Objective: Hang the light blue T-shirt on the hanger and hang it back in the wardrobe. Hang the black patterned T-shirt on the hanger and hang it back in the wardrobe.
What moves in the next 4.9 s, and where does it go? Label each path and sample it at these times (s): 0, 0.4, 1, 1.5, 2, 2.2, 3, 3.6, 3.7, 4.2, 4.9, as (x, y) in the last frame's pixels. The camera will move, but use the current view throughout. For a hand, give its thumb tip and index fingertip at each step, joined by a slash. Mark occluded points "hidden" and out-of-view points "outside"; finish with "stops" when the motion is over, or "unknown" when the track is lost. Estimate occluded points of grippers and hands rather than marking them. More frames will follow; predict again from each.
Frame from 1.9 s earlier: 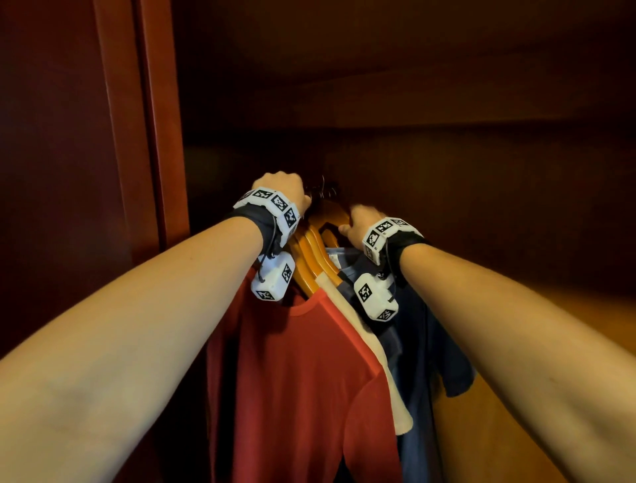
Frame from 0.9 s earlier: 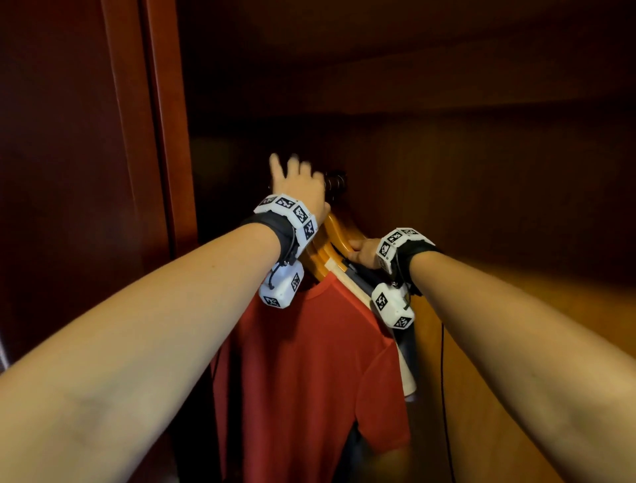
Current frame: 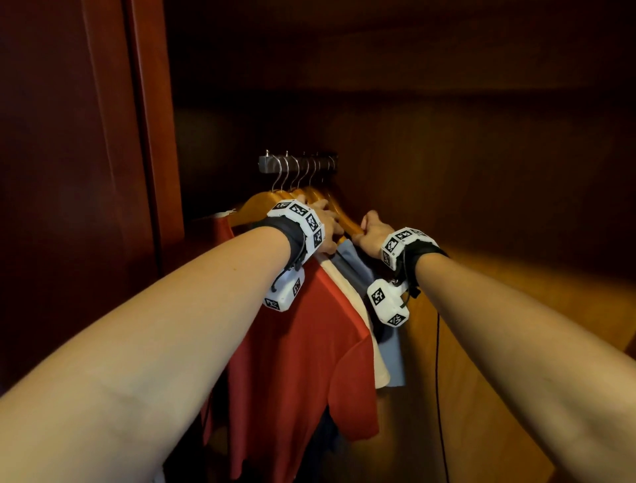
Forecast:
wooden hanger: (336, 209) (332, 206) (344, 179) (386, 188) (431, 207) (457, 230) hidden hidden hidden hidden hidden
left hand: (332, 247)/(339, 230) (327, 251)/(332, 232) (336, 249)/(341, 229) (370, 212)/(355, 202) (423, 192)/(415, 196) (450, 218)/(447, 218) unknown
right hand: (357, 237)/(362, 229) (351, 236)/(347, 227) (369, 205)/(385, 212) (416, 216)/(431, 221) (466, 241)/(484, 248) (478, 268)/(495, 281) unknown

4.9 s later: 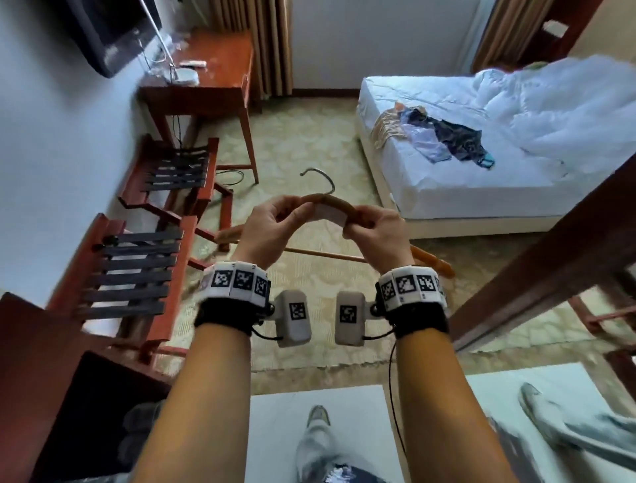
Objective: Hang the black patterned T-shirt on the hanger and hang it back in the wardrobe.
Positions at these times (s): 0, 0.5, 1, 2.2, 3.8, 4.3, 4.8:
wooden hanger: (328, 207) (301, 90) (327, 30) (434, 9) (470, 105) (460, 115) (459, 113)
black patterned T-shirt: (457, 137) (457, 137) (457, 137) (457, 137) (457, 137) (454, 153) (457, 147)
left hand: (309, 206)/(310, 201) (289, 87)/(289, 90) (319, 27)/(320, 28) (430, 5)/(428, 10) (435, 112)/(431, 114) (428, 123)/(419, 127) (424, 118)/(420, 123)
right hand: (342, 229)/(337, 217) (313, 108)/(307, 97) (331, 42)/(329, 33) (433, 16)/(434, 16) (465, 106)/(466, 105) (456, 116)/(457, 116) (453, 115)/(455, 113)

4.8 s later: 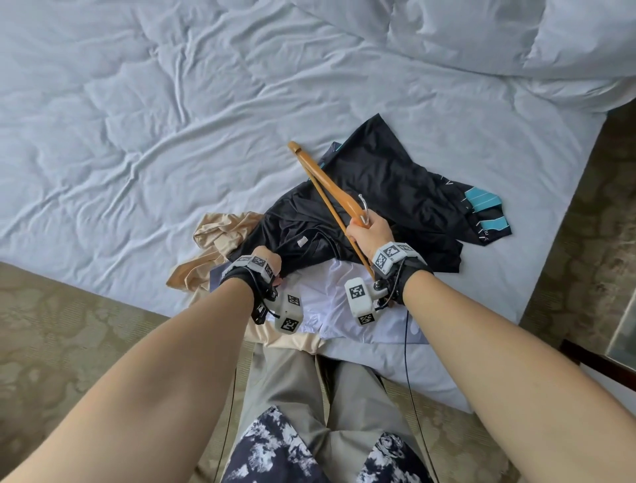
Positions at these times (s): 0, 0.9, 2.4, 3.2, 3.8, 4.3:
wooden hanger: (353, 210) (417, 138) hidden hidden hidden hidden
black patterned T-shirt: (373, 204) (370, 213) outside outside outside outside
left hand: (276, 262)/(273, 261) (393, 158)/(383, 141) unknown
right hand: (348, 231)/(353, 228) (387, 186)/(411, 168) unknown

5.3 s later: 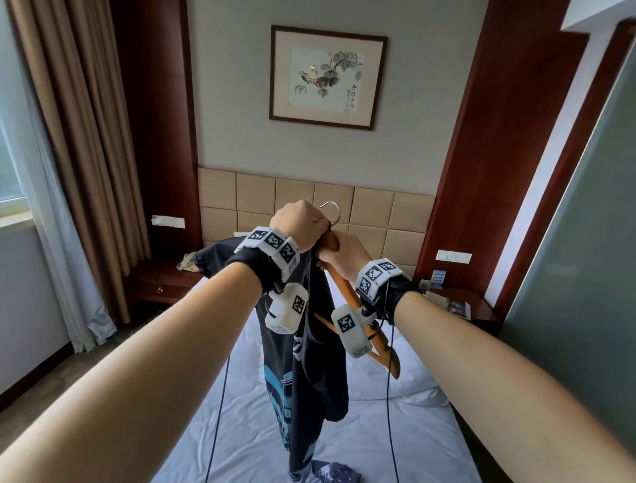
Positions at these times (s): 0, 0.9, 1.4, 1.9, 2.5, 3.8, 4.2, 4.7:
wooden hanger: (328, 244) (327, 236) (316, 233) (312, 220) (317, 226) (317, 264) (359, 296) (416, 319)
black patterned T-shirt: (303, 339) (300, 334) (296, 332) (311, 320) (316, 335) (319, 366) (358, 391) (418, 407)
left hand: (322, 221)/(319, 233) (344, 226)/(318, 237) (326, 221)/(315, 230) (319, 208)/(302, 219) (324, 211)/(304, 221) (325, 246)/(303, 266) (373, 283)/(344, 295) (413, 311)/(389, 330)
right hand: (320, 254)/(317, 251) (322, 243)/(325, 235) (330, 245)/(328, 256) (361, 248)/(364, 255) (367, 247)/(371, 249) (354, 272)/(353, 290) (374, 323)/(366, 307) (426, 341)/(432, 345)

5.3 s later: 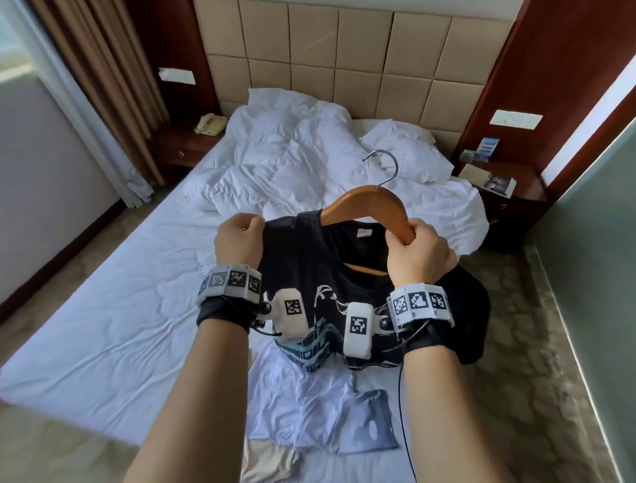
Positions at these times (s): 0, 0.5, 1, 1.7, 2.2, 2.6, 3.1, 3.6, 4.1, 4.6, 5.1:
wooden hanger: (372, 203) (332, 198) (307, 180) (247, 172) (182, 171) (151, 164) (146, 154) (170, 159) (187, 168) (200, 172) (191, 163)
black patterned T-shirt: (328, 289) (288, 280) (251, 264) (218, 259) (177, 269) (181, 274) (193, 269) (189, 268) (198, 266) stops
left hand: (258, 219)/(265, 221) (205, 224)/(204, 225) (155, 214)/(152, 210) (132, 198)/(139, 204) (170, 168)/(157, 188) (149, 158)/(125, 182) (138, 146)/(123, 177) (151, 152)/(161, 177) (172, 168)/(176, 186) (186, 174)/(187, 189) (174, 163)/(181, 180)
right hand: (396, 227)/(398, 227) (353, 221)/(355, 220) (320, 205)/(327, 206) (261, 190)/(266, 201) (205, 202)/(216, 201) (264, 197)/(279, 214) (319, 209)/(316, 227) (282, 192)/(274, 186) (223, 238)/(224, 231) (219, 224)/(208, 222) (256, 184)/(259, 181)

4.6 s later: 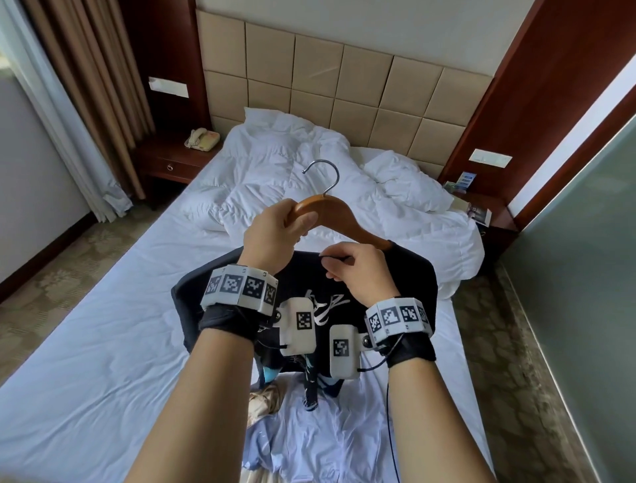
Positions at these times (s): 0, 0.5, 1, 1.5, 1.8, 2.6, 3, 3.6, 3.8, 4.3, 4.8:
wooden hanger: (325, 210) (319, 201) (330, 193) (383, 177) (438, 154) outside hidden hidden hidden hidden hidden
black patterned T-shirt: (316, 304) (317, 308) (323, 306) (348, 309) (387, 301) outside outside hidden hidden hidden hidden
left hand: (316, 212)/(304, 226) (307, 201)/(299, 216) (319, 190)/(307, 208) (375, 176)/(358, 190) (426, 152)/(400, 181) outside unknown
right hand: (327, 260)/(321, 259) (378, 224)/(374, 220) (406, 214)/(395, 237) (392, 207)/(405, 213) (443, 190)/(457, 197) outside unknown

